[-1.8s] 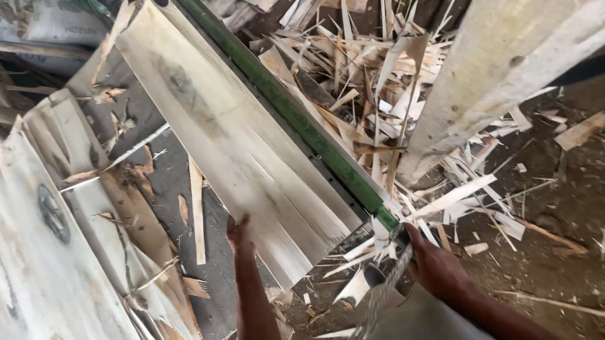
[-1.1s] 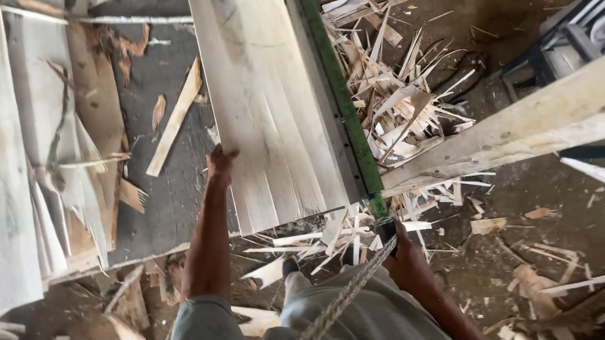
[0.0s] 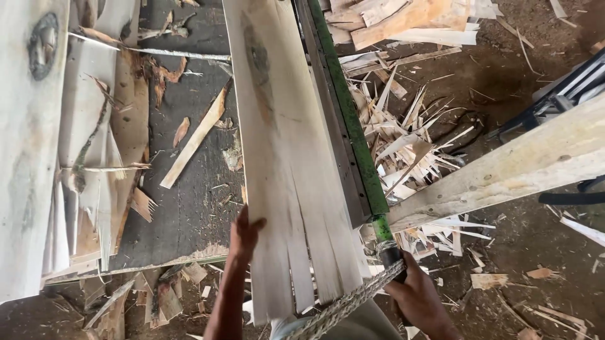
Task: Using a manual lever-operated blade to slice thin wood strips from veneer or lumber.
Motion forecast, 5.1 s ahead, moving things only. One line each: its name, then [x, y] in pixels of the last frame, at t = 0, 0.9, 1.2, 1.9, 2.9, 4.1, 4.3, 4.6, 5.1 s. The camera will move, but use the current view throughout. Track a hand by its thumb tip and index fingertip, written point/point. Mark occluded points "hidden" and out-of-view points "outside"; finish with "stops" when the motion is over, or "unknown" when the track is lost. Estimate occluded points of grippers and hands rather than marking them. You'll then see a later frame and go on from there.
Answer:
green lever blade with black handle: [348, 118] [355, 113] [345, 118] [338, 131] [346, 124] [344, 133] [339, 132] [328, 130] [340, 120]
pale wood veneer sheet: [288, 156] [294, 165] [297, 169] [287, 166] [264, 122] [290, 143] [291, 147] [280, 141] [289, 145]
left hand: [263, 217]/[254, 199] [273, 245]/[260, 228] [273, 244]/[268, 228] [269, 223]/[265, 207] [234, 208]/[226, 201] [275, 200]/[271, 196] [274, 195]/[270, 189] [271, 196]/[266, 188] [279, 240]/[265, 226]
right hand: [385, 280]/[390, 259] [387, 287]/[387, 254] [381, 284]/[384, 261] [374, 284]/[377, 261] [358, 298]/[368, 272] [379, 280]/[386, 259] [370, 272]/[367, 271] [358, 282]/[361, 261] [375, 286]/[377, 268]

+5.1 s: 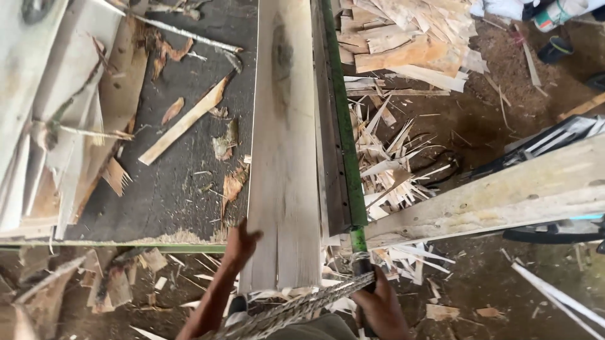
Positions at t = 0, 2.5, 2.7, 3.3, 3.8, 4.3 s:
green lever blade with black handle: [344, 123] [348, 118] [334, 125] [335, 125] [338, 132] [328, 129]
pale wood veneer sheet: [285, 142] hidden hidden [273, 118] [280, 100] [281, 107]
right hand: [354, 290]/[357, 273] [327, 290]/[343, 258] [322, 289]/[334, 273] [329, 291]/[340, 274] [328, 293]/[341, 276] [327, 292]/[340, 270]

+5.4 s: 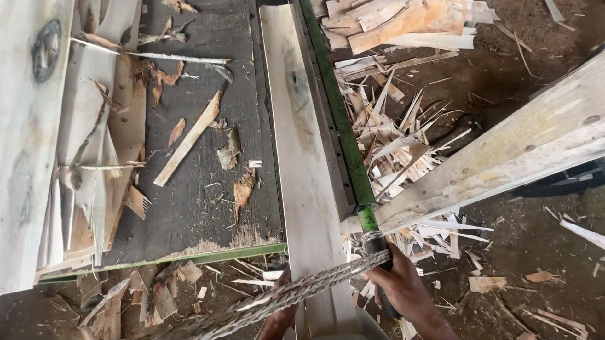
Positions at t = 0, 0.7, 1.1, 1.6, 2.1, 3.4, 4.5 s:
green lever blade with black handle: [337, 113] [343, 110] [338, 123] [336, 121] [340, 122] [341, 128] [321, 131]
pale wood veneer sheet: [304, 161] [294, 158] [289, 166] [298, 167] [295, 165] [317, 162] [298, 135]
left hand: [280, 325]/[295, 312] [297, 269]/[300, 256] [306, 269]/[303, 257] [304, 264]/[304, 254] [310, 262]/[307, 253] [330, 252]/[326, 250] [318, 198]/[299, 186]
right hand: [366, 269]/[369, 255] [361, 278]/[363, 261] [355, 283]/[361, 269] [359, 277]/[362, 263] [355, 278]/[362, 262] [372, 276]/[378, 258] [352, 269]/[360, 255]

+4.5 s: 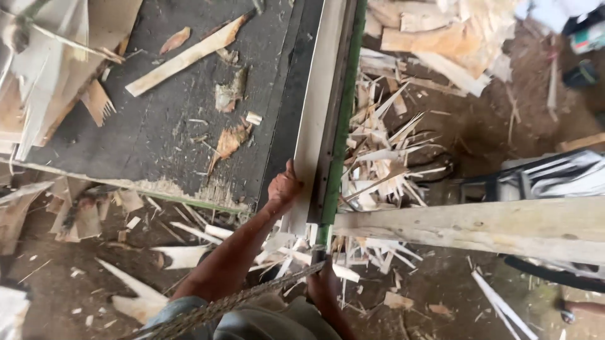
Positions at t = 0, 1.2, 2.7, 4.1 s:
green lever blade with black handle: [342, 118] [388, 114] [380, 143] [389, 130]
pale wood veneer sheet: [315, 109] [320, 105] [306, 124] [310, 135]
left hand: [303, 182]/[290, 160] [277, 218]/[280, 187] [276, 223]/[269, 200] [268, 268]/[262, 269]
right hand: [308, 266]/[321, 255] [329, 282]/[336, 269] [335, 282]/[343, 266] [350, 290]/[359, 272]

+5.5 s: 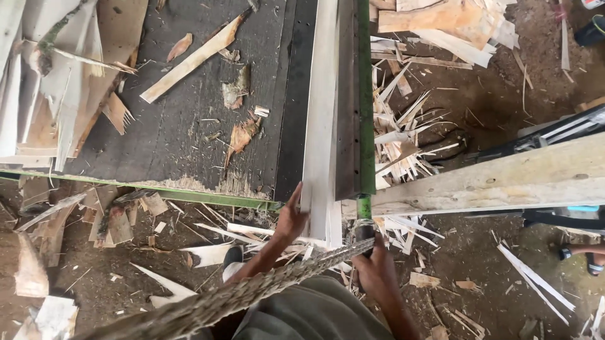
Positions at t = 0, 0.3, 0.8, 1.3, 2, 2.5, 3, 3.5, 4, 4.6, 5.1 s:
green lever blade with black handle: [363, 109] [371, 109] [359, 110] [373, 109] [351, 118] stops
pale wood veneer sheet: [320, 123] [336, 103] [333, 101] [317, 111] [323, 136] [327, 127] [325, 153] [326, 157] [320, 128] [189, 145] outside
left hand: [305, 215]/[298, 183] [317, 184]/[316, 154] [316, 185]/[314, 155] [294, 202]/[297, 193] [301, 218]/[306, 218] [300, 217]/[306, 217] [321, 218]/[318, 211] [320, 206]/[316, 205] [319, 188]/[319, 187] [245, 211]/[245, 206] outside
right hand: [357, 256]/[364, 236] [354, 253]/[365, 240] [345, 249]/[355, 237] [355, 260]/[362, 244] [321, 252]/[322, 253] [323, 260]/[319, 266] [319, 258]/[319, 256] [317, 266]/[313, 266] [305, 277]/[304, 266] [297, 264]/[295, 261] [126, 303]/[124, 265]

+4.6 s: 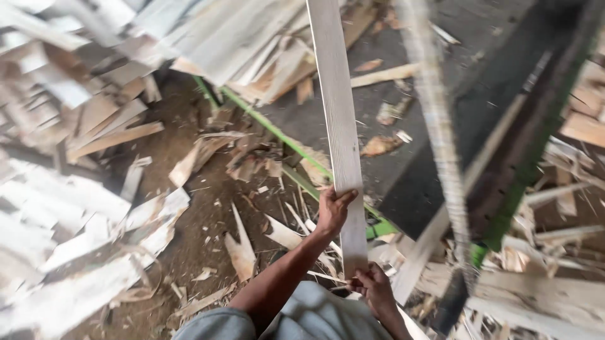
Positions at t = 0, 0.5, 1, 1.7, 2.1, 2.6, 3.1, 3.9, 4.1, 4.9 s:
pale wood veneer sheet: [340, 127] [172, 83] hidden hidden hidden hidden hidden hidden hidden hidden
bunch of cut veneer strips: hidden hidden hidden [445, 195] [452, 185] [442, 187] [444, 186] [446, 180] [446, 180] [437, 181]
left hand: [355, 192]/[355, 190] [166, 143]/[191, 140] [304, 183]/[304, 177] [418, 190]/[413, 169] [419, 190]/[413, 167] [418, 191]/[414, 168] [412, 188]/[416, 168] [404, 184]/[414, 168] stops
right hand: [359, 271]/[358, 268] [255, 196]/[262, 176] [326, 251]/[327, 248] [379, 282]/[394, 288] [390, 255]/[397, 255] [393, 244]/[398, 248] [400, 234]/[408, 243] [405, 234]/[410, 234] [406, 224]/[411, 224] [395, 226]/[398, 225]

